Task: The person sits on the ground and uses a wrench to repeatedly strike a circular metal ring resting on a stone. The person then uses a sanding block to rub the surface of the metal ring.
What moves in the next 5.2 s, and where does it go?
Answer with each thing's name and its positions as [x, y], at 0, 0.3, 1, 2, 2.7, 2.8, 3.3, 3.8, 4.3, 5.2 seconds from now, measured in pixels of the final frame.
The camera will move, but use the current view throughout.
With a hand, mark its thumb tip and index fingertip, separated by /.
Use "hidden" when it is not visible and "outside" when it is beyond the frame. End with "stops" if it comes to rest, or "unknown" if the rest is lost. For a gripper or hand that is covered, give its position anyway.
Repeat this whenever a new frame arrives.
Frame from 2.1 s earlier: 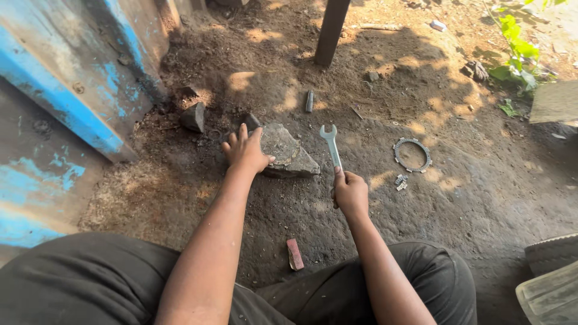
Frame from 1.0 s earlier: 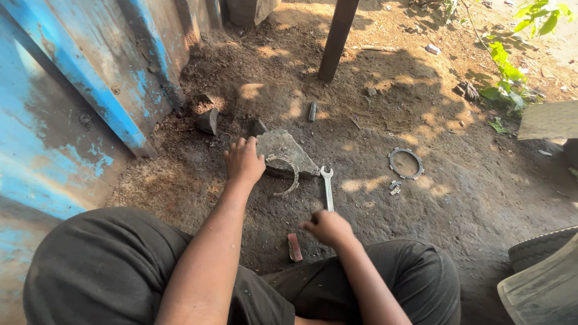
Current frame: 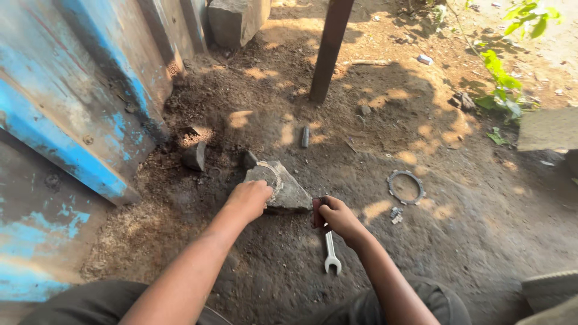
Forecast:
broken metal ring: [274, 179] [275, 189] [273, 192] [276, 193] [279, 194] [281, 196] [285, 197] stops
reddish sanding block: [318, 212] [294, 193] [299, 187] [298, 182] [299, 199] [303, 197] [293, 196] [282, 202] stops
left hand: [264, 202]/[265, 198] [265, 209]/[269, 177] [270, 212]/[270, 165] [267, 222]/[265, 166] [268, 224]/[276, 170] [268, 227]/[281, 173] [271, 231]/[288, 178] [275, 229]/[291, 179] stops
right hand: [320, 208]/[313, 209] [301, 196]/[296, 193] [305, 196]/[302, 195] [302, 191]/[301, 190] [304, 211]/[303, 193] [307, 213]/[305, 201] [292, 206]/[296, 205] [287, 208]/[295, 211] stops

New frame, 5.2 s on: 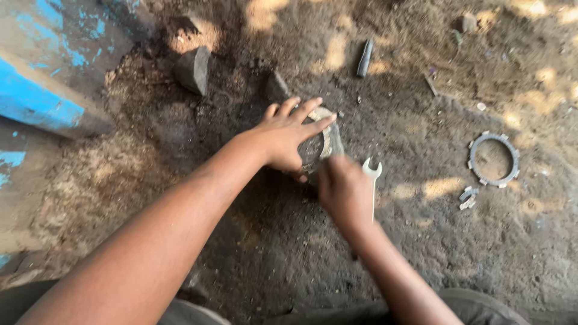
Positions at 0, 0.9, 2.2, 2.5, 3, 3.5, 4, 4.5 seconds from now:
reddish sanding block: [323, 168] [357, 153] [329, 156] [327, 158] [333, 156] [335, 159] [340, 154] [336, 152]
right hand: [322, 164]/[329, 167] [365, 152]/[361, 142] [331, 158]/[333, 154] [325, 160]/[328, 158] [329, 161]/[335, 165] [327, 160]/[335, 164] [329, 156]/[339, 163] [324, 159]/[335, 164]

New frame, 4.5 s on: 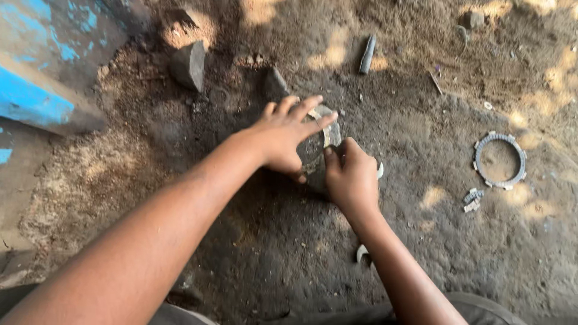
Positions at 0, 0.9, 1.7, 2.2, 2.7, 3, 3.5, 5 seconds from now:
broken metal ring: [323, 139] [329, 140] [329, 147] [329, 148] [329, 144] [330, 143] [332, 150] [327, 146]
reddish sanding block: [337, 151] [332, 164] [340, 166] [336, 168] [335, 164] [338, 157] [342, 176] [334, 156]
left hand: [299, 182]/[335, 115] [315, 183]/[326, 112] [317, 195]/[332, 115] [316, 198]/[330, 117] [316, 198]/[332, 116] [315, 196]/[330, 116] [318, 198]/[331, 117] [311, 196]/[326, 117]
right hand: [324, 157]/[335, 162] [334, 157]/[339, 158] [343, 156]/[345, 161] [341, 157]/[342, 161] [338, 152]/[343, 157] [338, 150]/[345, 158] [344, 164]/[344, 166] [336, 151]/[342, 159]

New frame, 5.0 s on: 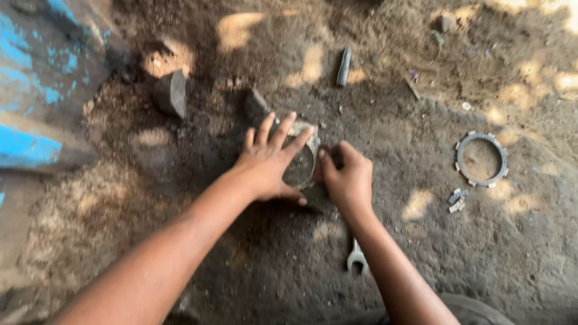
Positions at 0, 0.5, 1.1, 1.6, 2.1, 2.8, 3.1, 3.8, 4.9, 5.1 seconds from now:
reddish sanding block: [321, 165] [321, 173] [321, 165] [325, 171] [324, 174] [323, 179] [321, 178] [340, 166] [322, 186] [317, 167]
right hand: [321, 161]/[328, 167] [322, 160]/[331, 167] [321, 162]/[331, 168] [323, 165]/[331, 168] [325, 162]/[334, 166] [324, 160]/[331, 164] [322, 159]/[331, 165] [343, 160]/[344, 163] [326, 158]/[332, 162] [321, 161]/[329, 165]

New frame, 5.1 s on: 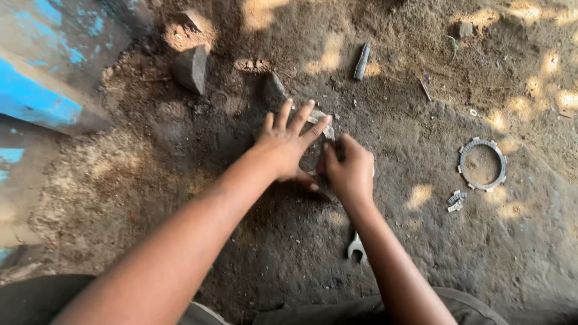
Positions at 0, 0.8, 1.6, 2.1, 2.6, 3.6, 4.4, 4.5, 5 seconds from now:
reddish sanding block: [324, 158] [332, 155] [331, 163] [326, 171] [326, 160] [333, 163] [334, 150] [332, 166] [330, 159]
left hand: [313, 193]/[330, 116] [321, 188]/[309, 109] [316, 182]/[316, 113] [307, 187]/[316, 114] [308, 187]/[318, 114] [310, 187]/[320, 116] [310, 184]/[320, 116] stops
right hand: [328, 152]/[336, 157] [338, 143]/[338, 145] [332, 158]/[337, 157] [331, 156]/[337, 158] [331, 154]/[339, 160] [334, 153]/[338, 156] [334, 150]/[341, 156] [335, 148]/[341, 152] [327, 149]/[334, 154]

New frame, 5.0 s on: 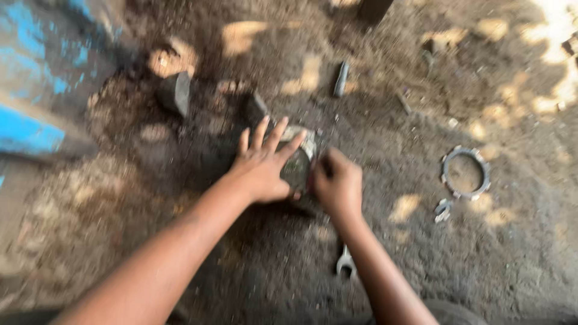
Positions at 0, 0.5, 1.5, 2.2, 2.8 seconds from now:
reddish sanding block: [316, 172] [329, 177] [317, 180] [317, 170] [355, 149]
right hand: [313, 163]/[320, 168] [331, 164]/[332, 169] [319, 164]/[324, 170] [318, 164]/[327, 174] [358, 141]/[355, 146]

